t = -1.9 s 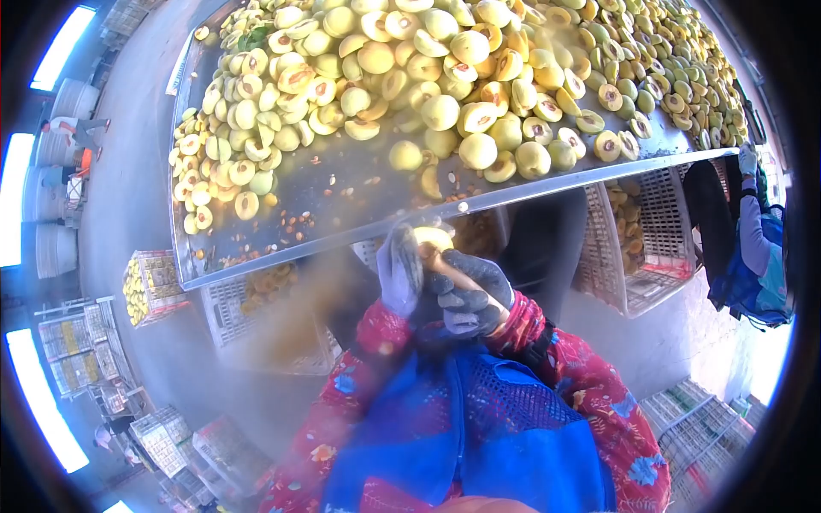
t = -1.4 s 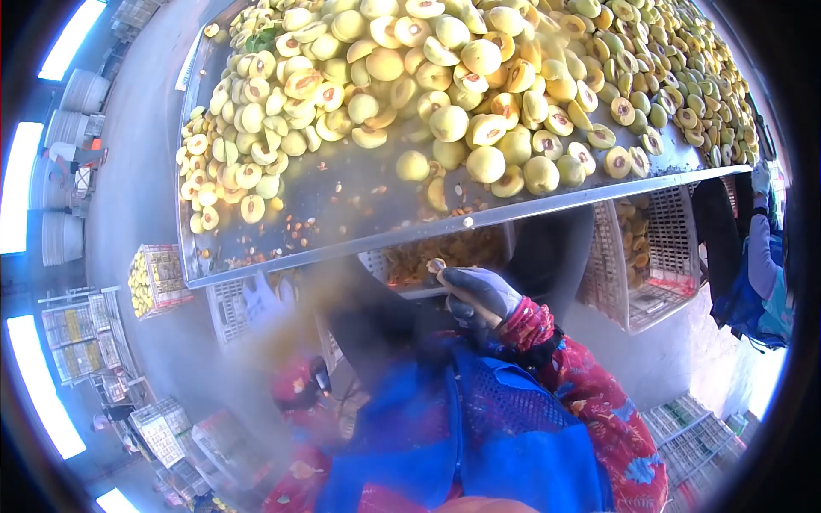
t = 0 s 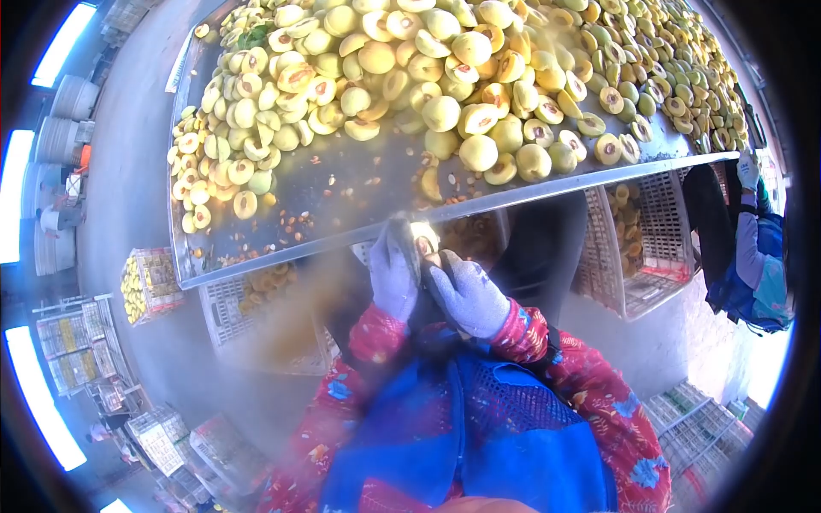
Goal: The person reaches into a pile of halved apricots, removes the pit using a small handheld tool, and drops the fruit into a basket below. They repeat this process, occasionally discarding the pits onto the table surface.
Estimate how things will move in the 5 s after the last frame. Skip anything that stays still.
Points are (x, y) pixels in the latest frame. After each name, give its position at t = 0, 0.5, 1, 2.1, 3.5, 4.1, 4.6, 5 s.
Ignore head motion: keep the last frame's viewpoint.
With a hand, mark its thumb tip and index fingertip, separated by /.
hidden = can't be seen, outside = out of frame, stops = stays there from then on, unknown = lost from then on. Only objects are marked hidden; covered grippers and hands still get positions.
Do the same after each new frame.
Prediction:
wooden-handled pitting tool: (435, 262) (437, 263) (440, 264) (440, 266) (455, 278) (466, 248) (427, 261) (426, 266)
apricot half: (362, 128) (362, 128) (362, 128) (362, 128) (362, 128) (366, 169) (399, 249) (412, 250)
left hand: (403, 232)/(400, 221) (401, 234)/(410, 233) (415, 240)/(407, 224) (425, 244)/(421, 225) (274, 268)/(251, 261) (355, 169)/(357, 160) (394, 232)/(405, 229) (384, 233)/(404, 234)
right hand: (429, 276)/(439, 270) (434, 276)/(448, 272) (436, 282)/(446, 277) (438, 282)/(439, 274) (454, 257)/(433, 268) (460, 238)/(451, 263) (425, 276)/(439, 264) (423, 289)/(429, 267)

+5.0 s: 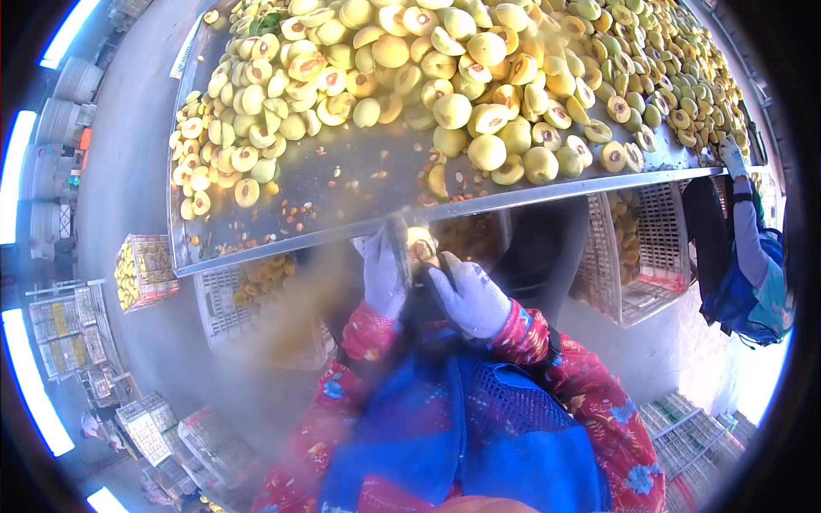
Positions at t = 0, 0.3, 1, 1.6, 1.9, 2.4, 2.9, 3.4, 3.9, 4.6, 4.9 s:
wooden-handled pitting tool: (434, 262) (440, 263) (461, 299) (462, 294) (447, 271) (470, 284) (493, 277) (496, 276) (446, 231) (444, 251) (446, 254)
apricot half: (419, 245) (428, 242) (438, 244) (441, 250) (423, 259) hidden hidden hidden hidden hidden hidden
apricot half: (366, 113) (366, 113) (366, 113) (366, 113) (366, 113) (366, 113) (366, 113) (388, 153) (410, 196) (441, 230) (445, 236)
thin apricot scrap: (436, 181) (436, 181) (436, 181) (436, 181) (436, 181) (436, 181) (460, 184) hidden hidden hidden hidden
left hand: (391, 226)/(411, 229) (414, 232)/(410, 218) (416, 238)/(426, 227) (425, 224)/(445, 239) (408, 229)/(422, 245) (381, 183)/(372, 162) (453, 191)/(448, 182) (371, 130)/(365, 98) (387, 178)/(408, 187) (417, 227)/(406, 206) (419, 236)/(407, 210)
right hand: (429, 284)/(436, 262) (440, 277)/(452, 272) (443, 261)/(445, 289) (440, 264)/(436, 289) (447, 281)/(459, 276) (454, 265)/(452, 284) (487, 260)/(476, 279) (489, 252)/(477, 272) (450, 246)/(451, 231) (441, 265)/(448, 264) (443, 265)/(456, 264)

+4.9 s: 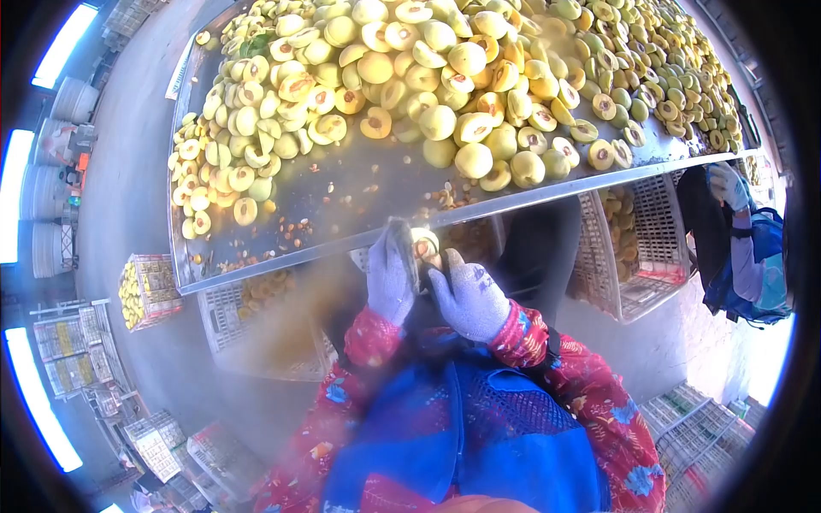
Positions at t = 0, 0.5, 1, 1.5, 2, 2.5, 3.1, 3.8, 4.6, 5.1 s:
wooden-handled pitting tool: (435, 262) (439, 268) (458, 304) (456, 292) (452, 286) (460, 284) (470, 278) (487, 277) (463, 261) (463, 230)
apricot half: (423, 245) (427, 249) (432, 250) (433, 256) (362, 254) hidden hidden hidden hidden hidden
round pale apricot: hidden hidden hidden hidden hidden hidden (333, 149) (343, 207) hidden hidden
left hand: (409, 246)/(396, 221) (414, 249)/(400, 226) (409, 244)/(416, 235) (418, 252)/(429, 242) (348, 247)/(346, 240) (307, 98)/(270, 64) (333, 167)/(339, 133) (312, 228)/(344, 184) (185, 217)/(163, 219) (312, 36)/(293, 27)
right hand: (432, 273)/(445, 271) (436, 277)/(445, 280) (435, 281)/(431, 291) (452, 272)/(440, 288) (447, 256)/(439, 291) (452, 262)/(440, 269) (458, 259)/(454, 277) (473, 263)/(469, 268) (446, 245)/(446, 251) (441, 229)/(440, 219)

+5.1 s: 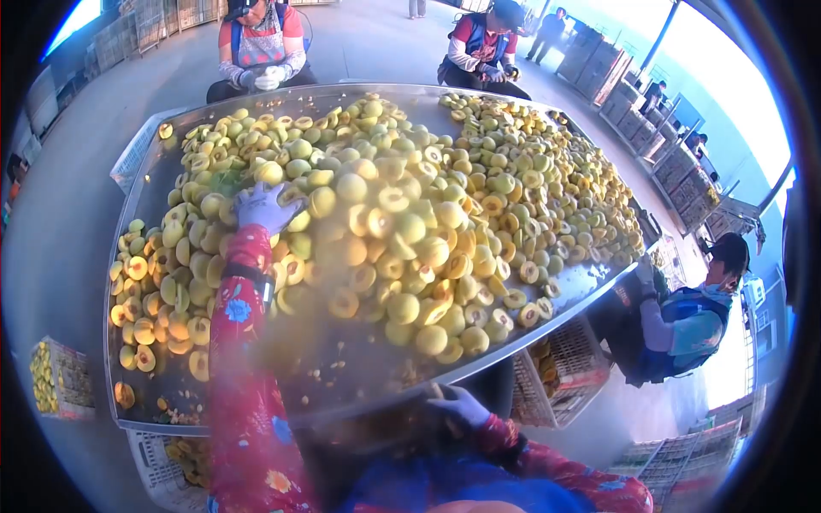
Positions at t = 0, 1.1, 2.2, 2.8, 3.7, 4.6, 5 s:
wooden-handled pitting tool: (443, 401) (425, 414) (429, 419) (427, 424) (452, 440) (447, 434) (462, 431)
apricot half: hidden (383, 394) (403, 406) (411, 414) (412, 408) hidden hidden
left hand: (300, 202)/(279, 182) (392, 400)/(379, 375) (394, 406)/(389, 391) (421, 415)/(398, 399) (399, 403)/(402, 398) (385, 373)/(347, 369) (391, 373)/(371, 360)
right hand: (427, 403)/(419, 394) (430, 428)/(427, 406) (430, 429)/(428, 427) (428, 435)/(425, 429) (437, 419)/(439, 440) (440, 415)/(429, 433) (456, 417)/(445, 432)

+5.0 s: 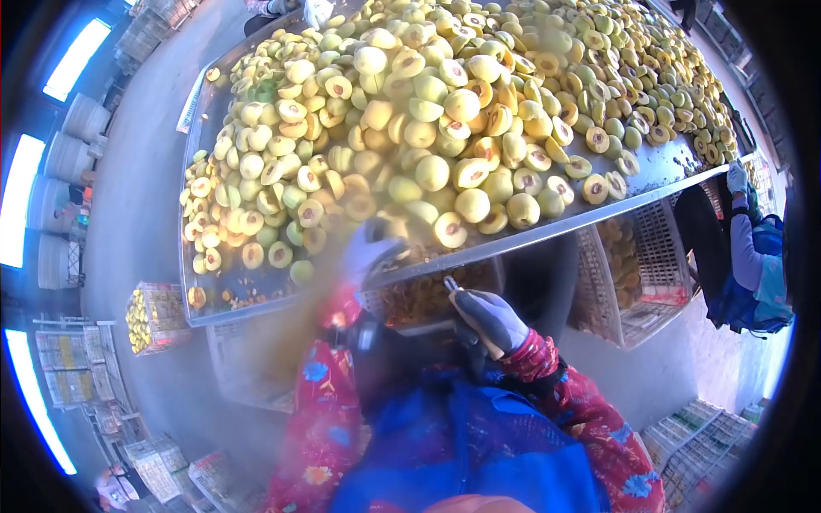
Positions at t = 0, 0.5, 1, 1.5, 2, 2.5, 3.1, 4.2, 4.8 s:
wooden-handled pitting tool: (470, 314) (438, 296) (435, 300) (435, 306) (434, 312) (434, 316) (466, 311) (446, 346) (464, 316)
apricot half: (389, 231) (407, 279) (418, 276) (429, 280) (432, 294) (418, 310) hidden hidden hidden
apricot half: hidden (392, 216) (392, 216) hidden hidden hidden hidden (424, 294) hidden
left hand: (401, 235)/(394, 226) (372, 261)/(400, 249) (398, 274)/(407, 262) (417, 280)/(416, 275) (417, 293)/(420, 276) (403, 311)/(401, 294) (402, 216)/(378, 208) (401, 283)/(411, 283) (269, 321)/(244, 325)
right hand: (462, 293)/(452, 313) (439, 311)/(446, 301) (433, 325)/(430, 305) (438, 324)/(429, 300) (441, 321)/(426, 330) (430, 347)/(437, 322) (459, 293)/(448, 308) (427, 332)/(423, 343) (457, 290)/(451, 318)

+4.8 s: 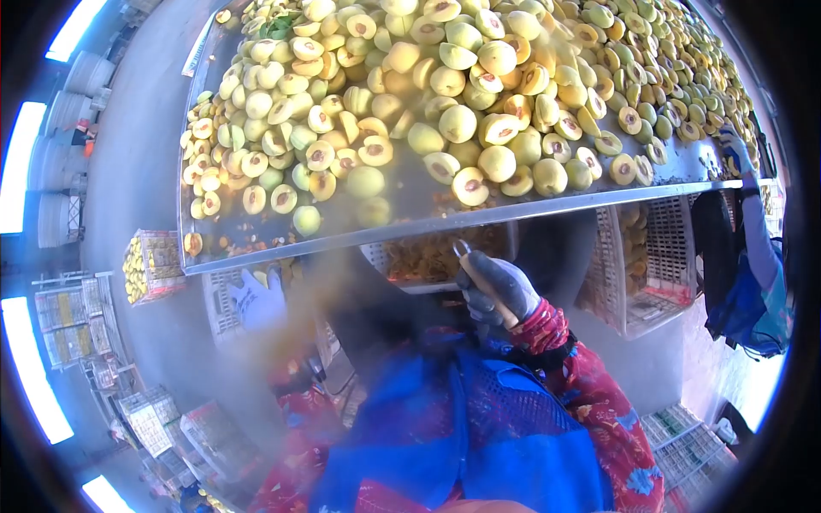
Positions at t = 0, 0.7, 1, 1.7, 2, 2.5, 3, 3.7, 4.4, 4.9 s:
wooden-handled pitting tool: (482, 282) (437, 262) (440, 269) (472, 276) (468, 288) (445, 257) (460, 242) (453, 266) (459, 276) (468, 305)
apricot half: (372, 212) (404, 238) (427, 251) (369, 258) hidden hidden hidden hidden hidden hidden
apricot half: (364, 182) (364, 182) (364, 182) (364, 182) (364, 182) (410, 233) (435, 244) (427, 255) (449, 250) (452, 254)
left hand: (267, 271)/(240, 275) (366, 210)/(395, 210) (396, 226)/(415, 227) (335, 252)/(328, 244) (377, 192)/(344, 168) (378, 214)/(407, 208) (420, 236)/(430, 225) (404, 239)/(434, 230) (425, 241)/(426, 227) (436, 234)/(452, 237)
right hand: (478, 252)/(467, 283) (436, 281)/(442, 255) (438, 286)/(450, 260) (472, 248)/(459, 284) (465, 261)/(452, 291) (443, 275)/(449, 267) (447, 255)/(457, 236) (451, 280)/(463, 276) (450, 276)/(446, 286) (447, 278)/(441, 300)

